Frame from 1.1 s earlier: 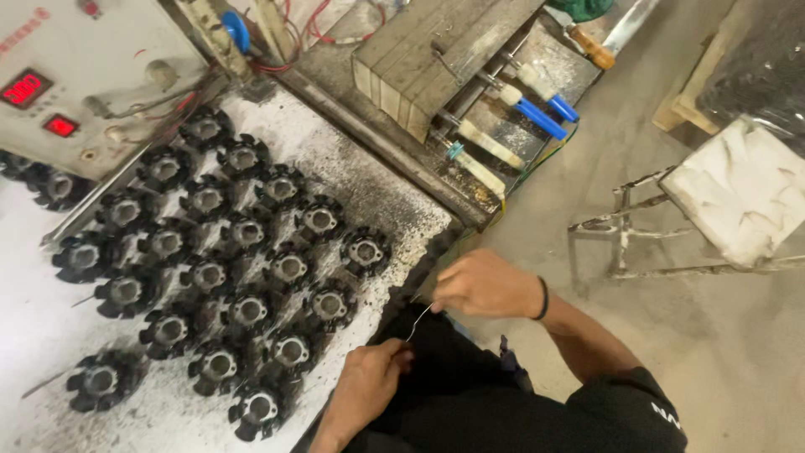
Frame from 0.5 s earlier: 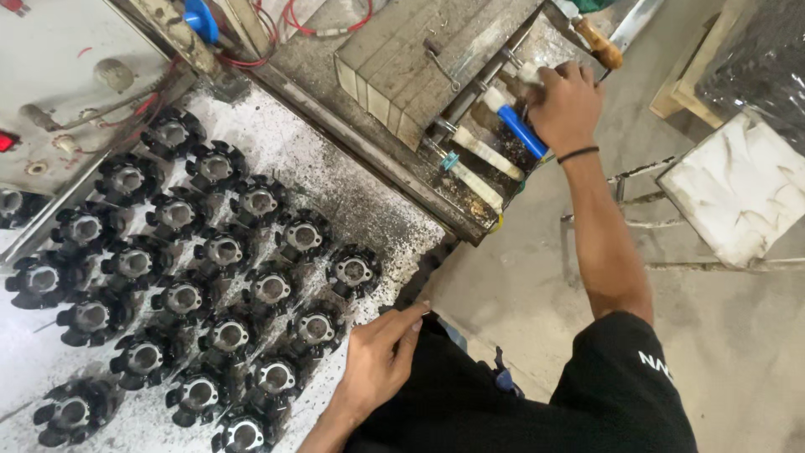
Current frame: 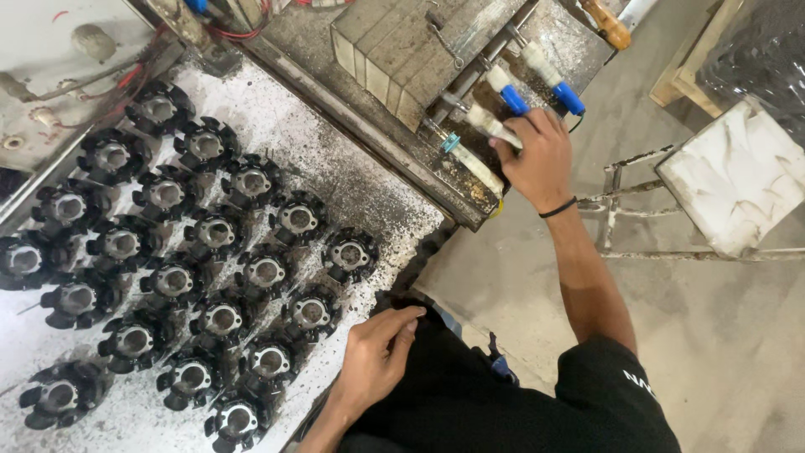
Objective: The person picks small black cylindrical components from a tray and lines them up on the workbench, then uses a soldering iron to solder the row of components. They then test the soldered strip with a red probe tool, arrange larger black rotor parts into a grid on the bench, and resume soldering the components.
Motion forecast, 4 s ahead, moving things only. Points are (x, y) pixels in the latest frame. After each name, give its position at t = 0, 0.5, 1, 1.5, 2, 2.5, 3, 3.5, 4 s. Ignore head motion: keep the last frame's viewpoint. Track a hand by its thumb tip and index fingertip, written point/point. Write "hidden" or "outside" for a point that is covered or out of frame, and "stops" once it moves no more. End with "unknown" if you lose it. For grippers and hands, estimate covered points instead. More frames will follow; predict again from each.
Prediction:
thin silver solder wire: (419, 316) (408, 314) (425, 321) (419, 325) (376, 339) (331, 353) (284, 368) hidden hidden
blue-handled soldering iron: (506, 89) (551, 102) (602, 145) (500, 116) stops
blue-handled soldering iron with long white wrap: (542, 67) (542, 67) (542, 67) (550, 66) (479, 262) (386, 257) (438, 267) (414, 279) (390, 232)
left hand: (412, 323)/(418, 310) (404, 321)/(412, 308) (419, 326)/(426, 314) (411, 332)/(420, 319) (441, 317)/(449, 312) (415, 293)/(422, 281) (345, 299)/(339, 279) (362, 299)/(356, 279) (285, 270)/(279, 244)
right hand: (491, 140)/(504, 126) (560, 127)/(574, 118) (600, 168)/(623, 160) (555, 87)/(571, 74) (487, 286)/(507, 262) (475, 263)/(428, 226) (488, 278)/(499, 259) (466, 294)/(468, 270) (446, 228)/(457, 207)

